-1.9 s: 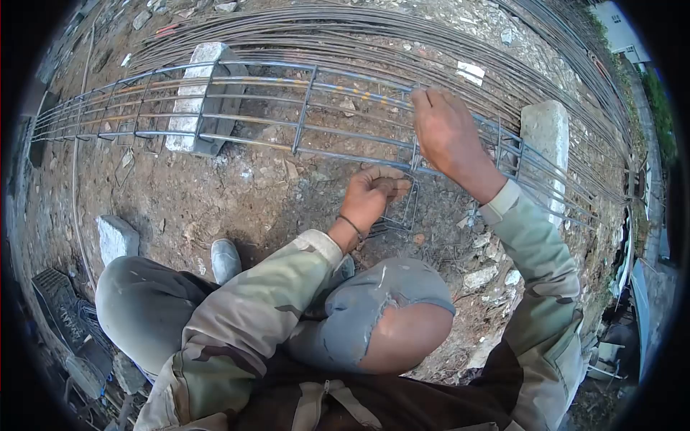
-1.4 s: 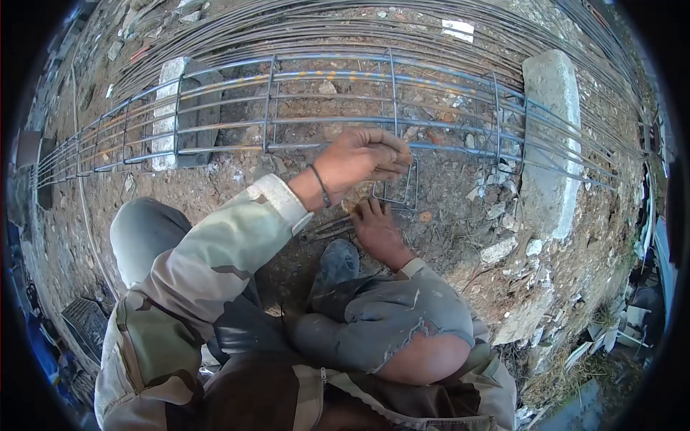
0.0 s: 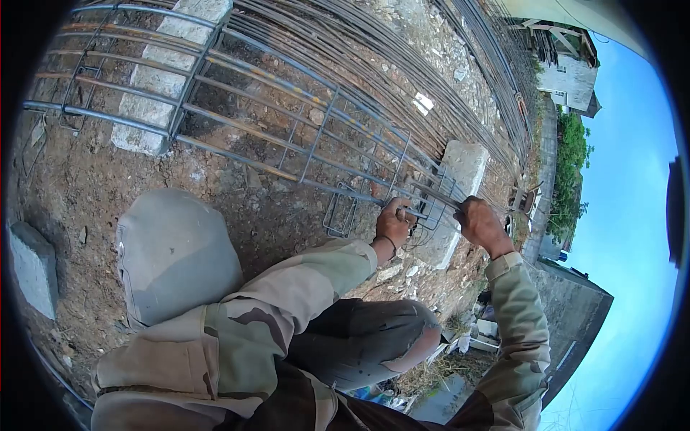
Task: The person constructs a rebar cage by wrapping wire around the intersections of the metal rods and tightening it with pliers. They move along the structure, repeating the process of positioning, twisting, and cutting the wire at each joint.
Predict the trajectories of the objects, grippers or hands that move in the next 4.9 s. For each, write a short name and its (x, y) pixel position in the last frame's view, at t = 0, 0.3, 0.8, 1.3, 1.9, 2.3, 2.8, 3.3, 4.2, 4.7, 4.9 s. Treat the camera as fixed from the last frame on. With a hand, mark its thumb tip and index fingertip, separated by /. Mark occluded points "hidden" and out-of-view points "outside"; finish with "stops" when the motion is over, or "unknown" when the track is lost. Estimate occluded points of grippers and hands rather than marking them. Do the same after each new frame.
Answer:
long metal pliers (wire nippers): (442, 197) (438, 188) (429, 177) (431, 190) (433, 197) (433, 191) (423, 212) (439, 194) (424, 184) (421, 203) (436, 211)
thin tie wire: (408, 211) (410, 209) (413, 213) (428, 218) (424, 199) (431, 202) (420, 196) (434, 192) (426, 209) (412, 218) (407, 222)
left hand: (404, 209)/(411, 204) (406, 209)/(413, 202) (406, 209)/(415, 201) (421, 174)/(425, 180) (425, 178)/(426, 177) (418, 166)/(423, 171) (422, 174)/(424, 184) (423, 167)/(429, 174) (492, 195)/(450, 171) (477, 216)/(475, 177) (439, 223)/(440, 192)
right hand: (457, 215)/(464, 214) (455, 207)/(459, 208) (452, 191)/(459, 190) (441, 209)/(451, 205) (439, 220)/(448, 212) (449, 207)/(460, 216) (435, 219)/(431, 243) (463, 214)/(468, 197) (472, 213)/(471, 205) (450, 235)/(446, 228) (437, 235)/(443, 234)

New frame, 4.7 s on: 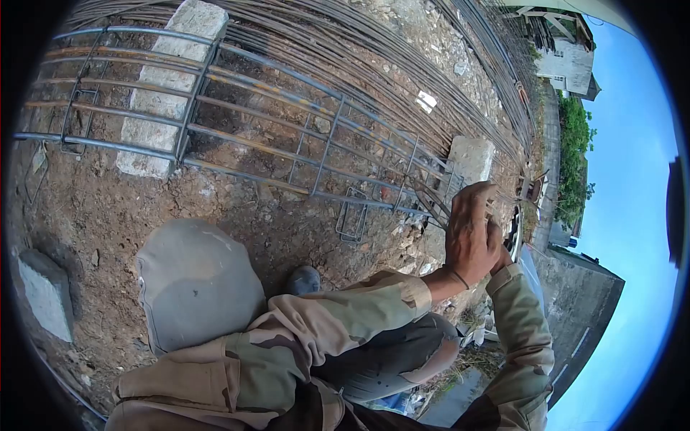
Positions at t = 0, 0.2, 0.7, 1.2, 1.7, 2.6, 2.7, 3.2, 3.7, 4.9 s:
long metal pliers (wire nippers): (433, 207) (444, 210) (441, 199) (441, 207) (445, 212) (451, 202) (432, 197) (392, 167) (382, 183) (399, 158)
thin tie wire: (425, 222) (420, 226) (409, 233) (393, 220) (399, 212) (430, 203) (450, 222) (418, 221) (400, 208) (463, 239)
left hand: (489, 219)/(486, 182) (452, 226)/(451, 196) (415, 252)/(422, 232) (389, 229)/(392, 215) (398, 212)/(398, 209) (430, 206)/(435, 188) (438, 223)/(462, 202) (440, 206)/(414, 193) (426, 215)/(422, 203) (405, 303)/(429, 305)
right hand: (462, 236)/(458, 229) (449, 236)/(455, 234) (464, 215)/(469, 210) (463, 236)/(464, 229) (461, 218)/(461, 236) (458, 235)/(447, 246) (441, 238)/(433, 251) (408, 231)/(400, 240) (389, 225)/(387, 215) (480, 191)/(480, 181)

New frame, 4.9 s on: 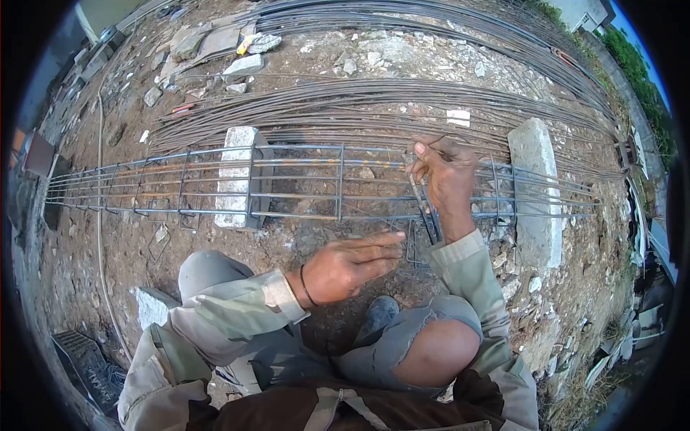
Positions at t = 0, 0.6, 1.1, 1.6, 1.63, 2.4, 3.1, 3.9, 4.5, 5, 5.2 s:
thin tie wire: (413, 194) (305, 182) (277, 181) (246, 173) (248, 173) (243, 176) (246, 156) (262, 165) (246, 173) (238, 170) (234, 171)
left hand: (371, 265)/(395, 264) (305, 182)/(313, 177) (279, 203)/(283, 180) (196, 178)/(200, 182) (199, 180)/(203, 184) (231, 164)/(235, 168) (219, 177)/(218, 178) (233, 179)/(233, 183) (228, 185)/(229, 189) (232, 189)/(233, 189) (234, 186)/(237, 185)
right hand: (418, 148)/(416, 141) (299, 169)/(295, 160) (279, 167)/(282, 170) (294, 171)/(296, 171) (294, 171)/(295, 171) (253, 184)/(255, 186) (282, 155)/(279, 151) (293, 157)/(291, 155) (270, 164)/(266, 159) (257, 157)/(244, 152) (245, 162)/(234, 155)

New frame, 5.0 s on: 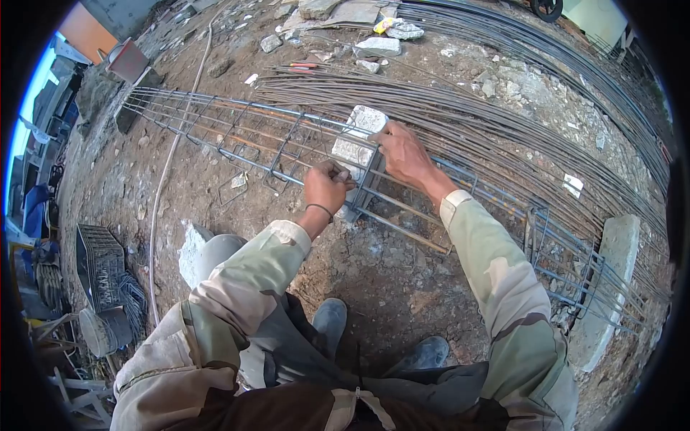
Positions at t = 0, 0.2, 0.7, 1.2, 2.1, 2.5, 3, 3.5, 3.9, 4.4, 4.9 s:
thin tie wire: (360, 157) (355, 156) (355, 148) (362, 155) (367, 156) (365, 160) (368, 161) (375, 163) (381, 138) (346, 155) (378, 179)
left hand: (346, 174)/(347, 175) (349, 172)/(353, 172) (353, 169)/(345, 169) (357, 161)/(351, 160) (360, 158)/(353, 157) (360, 159)/(352, 159) (360, 157)/(355, 161) (378, 147)/(378, 144) (432, 118)/(428, 111) (368, 129)/(346, 130) (387, 168)/(393, 178)
right hand: (387, 151)/(374, 140) (370, 151)/(360, 138) (366, 145)/(369, 137) (372, 157)/(372, 156) (380, 169)/(380, 164) (384, 169)/(384, 167) (377, 167)/(378, 158) (375, 178)/(368, 171) (365, 174)/(371, 168) (368, 131)/(358, 123) (533, 258)/(556, 255)

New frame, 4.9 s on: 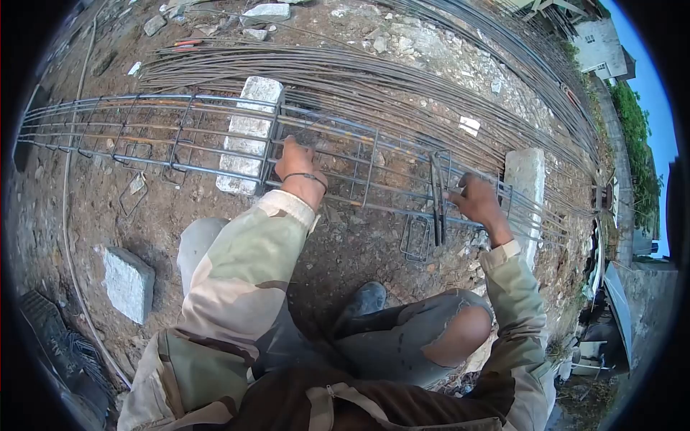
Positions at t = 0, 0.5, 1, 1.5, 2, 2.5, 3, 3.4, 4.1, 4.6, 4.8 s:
long metal pliers (wire nippers): (437, 198) (441, 192) (301, 115) (207, 147) (182, 154) (185, 143) (193, 140) (205, 145) (208, 151) (183, 159) (209, 149)
thin tie wire: (281, 149) (279, 121) (309, 155) (313, 143) (309, 138) (317, 137) (308, 133) (309, 130) (296, 131) (295, 126) hidden
left hand: (289, 136)/(295, 144) (284, 119)/(288, 111) (327, 152)/(315, 142) (341, 138)/(327, 131) (340, 135)/(325, 125) (348, 140)/(332, 130) (324, 121)/(328, 122) (321, 118)/(327, 119) (278, 101)/(323, 114) (272, 101)/(316, 105) (277, 93)/(284, 127)
right hand: (445, 195)/(466, 190) (441, 220)/(454, 202) (411, 102)/(415, 92) (333, 103)/(332, 86) (304, 92)/(312, 88) (283, 77)/(292, 67) (291, 71)/(294, 66) (288, 73)/(293, 64) (324, 103)/(331, 87) (284, 88)/(258, 75) (310, 86)/(308, 73)

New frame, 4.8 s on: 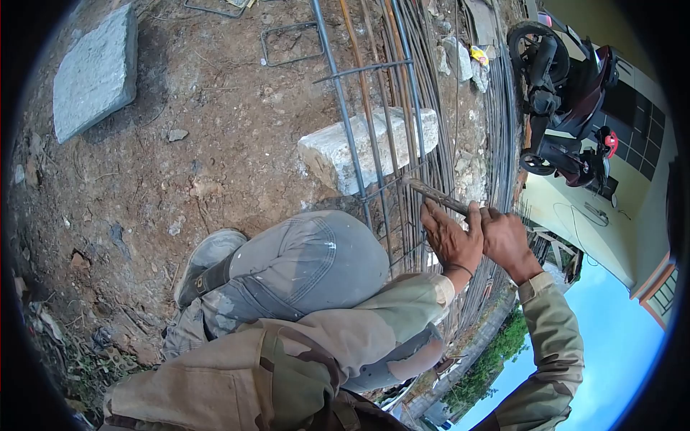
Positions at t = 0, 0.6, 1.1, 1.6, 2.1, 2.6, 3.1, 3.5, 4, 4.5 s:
long metal pliers (wire nippers): (444, 200) (449, 198) (445, 207) (443, 208) (438, 212) (480, 255) (521, 303) (460, 322) (434, 332) (435, 331)
thin tie wire: hidden hidden hidden hidden hidden hidden (490, 278) (463, 242) (427, 328) (438, 307)
left hand: (471, 204)/(429, 200) (526, 281)/(521, 233) (541, 272)/(529, 218) (544, 270)/(535, 215) (542, 269)/(535, 219) (514, 237)/(512, 192) (506, 286)/(507, 272) (471, 229)/(472, 232) (453, 304)/(449, 312) (440, 298)/(439, 300)
right hand: (479, 223)/(484, 213) (484, 228)/(485, 199) (477, 228)/(484, 211) (473, 231)/(479, 218) (459, 231)/(473, 226) (483, 245)/(477, 244) (500, 313)/(485, 319) (452, 319)/(441, 319) (418, 322)/(423, 322) (450, 303)/(451, 295)

